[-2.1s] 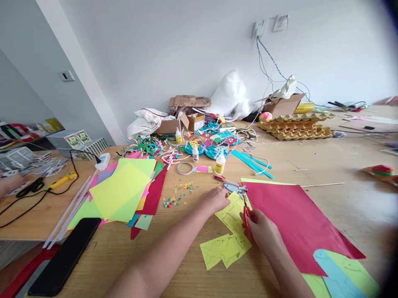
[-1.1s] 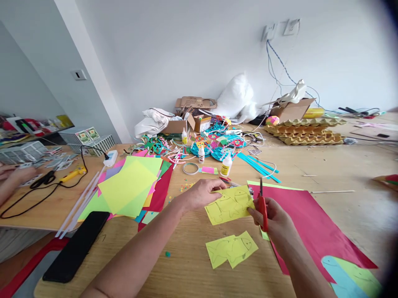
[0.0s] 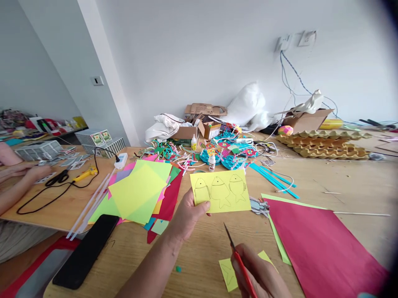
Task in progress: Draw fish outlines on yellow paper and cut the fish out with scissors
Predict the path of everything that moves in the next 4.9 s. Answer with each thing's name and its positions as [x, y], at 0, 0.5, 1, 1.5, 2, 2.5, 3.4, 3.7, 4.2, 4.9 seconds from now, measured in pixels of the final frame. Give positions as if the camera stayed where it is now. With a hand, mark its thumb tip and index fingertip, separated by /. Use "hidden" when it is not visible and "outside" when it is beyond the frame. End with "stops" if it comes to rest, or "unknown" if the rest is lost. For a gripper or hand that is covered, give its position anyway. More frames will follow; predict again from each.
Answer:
yellow paper with fish outlines: [221, 191] [219, 196] [218, 197] [216, 199] [221, 203] [225, 206] [224, 207] [223, 209] [222, 213] [225, 215]
left hand: [212, 204]/[213, 188] [211, 208]/[213, 192] [213, 209]/[213, 194] [211, 209]/[212, 195] [213, 212]/[214, 197] [216, 215]/[218, 197] [219, 217]/[221, 197] [215, 213]/[218, 195] [216, 217]/[220, 199] [216, 220]/[222, 199]

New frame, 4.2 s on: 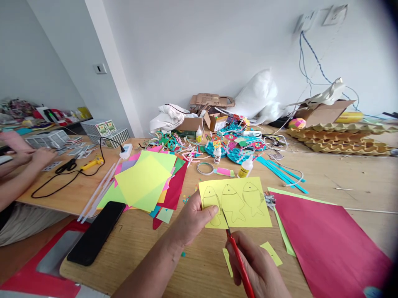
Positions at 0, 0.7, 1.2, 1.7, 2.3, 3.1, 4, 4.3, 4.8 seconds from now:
yellow paper with fish outlines: [235, 202] [237, 205] [238, 206] [238, 207] [238, 207] [239, 209] [238, 209] [229, 209] [234, 211]
left hand: [223, 208]/[227, 190] [223, 211]/[229, 190] [223, 211]/[230, 190] [224, 212]/[230, 191] [225, 212]/[229, 192] [227, 213]/[230, 193] [228, 215]/[231, 196] [224, 209]/[225, 193] [225, 214]/[228, 196]

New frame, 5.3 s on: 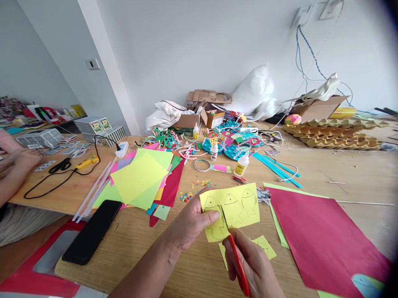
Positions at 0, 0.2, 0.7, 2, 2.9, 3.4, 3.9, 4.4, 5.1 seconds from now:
red-handled scissors: [231, 240] [230, 240] [231, 240] [236, 242] [266, 215] [237, 209] [239, 209] [242, 213] [240, 210]
yellow paper with fish outlines: [231, 209] [228, 209] [228, 211] [245, 223] [222, 217] [227, 224] [228, 225] [228, 227] [224, 222]
small yellow paper piece with one fish: hidden hidden hidden [227, 229] [259, 251] [247, 250] stops
left hand: [224, 215]/[227, 195] [224, 218]/[227, 197] [227, 224]/[227, 201] [237, 240]/[241, 222] [248, 253]/[256, 236] [222, 229]/[219, 215] [221, 227]/[219, 215] [220, 226]/[219, 212] [215, 213]/[225, 204]
right hand: [224, 235]/[227, 257] [223, 237]/[227, 256] [224, 238]/[228, 258] [231, 238]/[235, 258] [255, 213]/[259, 215] [240, 215]/[241, 213] [233, 208]/[232, 206] [230, 216]/[239, 218] [233, 218]/[238, 215]

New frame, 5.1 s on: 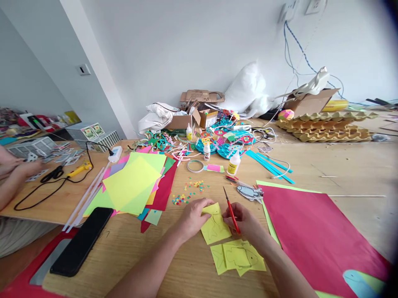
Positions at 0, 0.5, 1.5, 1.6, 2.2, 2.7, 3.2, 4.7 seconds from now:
red-handled scissors: [231, 210] [240, 197] [226, 211] [223, 209] [223, 206] [223, 207] [225, 208] [232, 213]
yellow paper with fish outlines: [215, 223] [221, 199] [210, 160] [210, 160] [212, 163] [213, 163] [217, 167] [226, 177]
left hand: [207, 215]/[216, 205] [202, 181]/[209, 181] [209, 169]/[207, 161] [209, 170]/[207, 162] [211, 171]/[211, 160] [213, 173]/[213, 161] [216, 175]/[218, 161] [227, 179]/[232, 170]
right hand: [223, 220]/[229, 215] [225, 203]/[234, 200] [217, 212]/[223, 230] [215, 209]/[220, 225] [216, 204]/[219, 221] [215, 205]/[217, 221] [219, 207]/[219, 223] [226, 211]/[222, 229]

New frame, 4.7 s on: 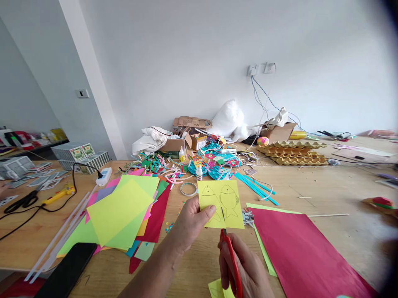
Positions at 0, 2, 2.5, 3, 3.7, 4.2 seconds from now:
red-handled scissors: [228, 240] hidden [234, 249] stops
yellow paper with fish outlines: [221, 204] [216, 206] [218, 209] [222, 214] [223, 216] [225, 218]
left hand: [221, 205]/[225, 196] [217, 204]/[221, 196] [222, 210]/[228, 201] [223, 213]/[230, 204] [225, 215]/[232, 208] [228, 219]/[234, 210]

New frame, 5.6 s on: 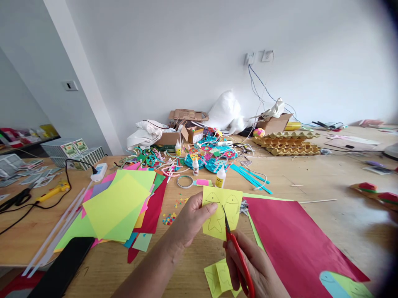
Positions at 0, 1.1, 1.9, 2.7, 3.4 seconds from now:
red-handled scissors: [232, 238] [240, 248] [234, 261] [258, 236] [230, 221]
yellow paper with fish outlines: [222, 211] [229, 227] [224, 251] [228, 271] [234, 268]
small yellow paper piece with one fish: hidden hidden [237, 241] [228, 234] [228, 234]
left hand: [220, 204]/[227, 199] [233, 223]/[240, 217] [231, 249]/[236, 246] [235, 254]/[234, 251] [239, 297]/[239, 267]
right hand: [228, 235]/[228, 259] [233, 244]/[233, 269] [226, 257]/[227, 275] [245, 232]/[252, 241] [230, 226]/[231, 220]

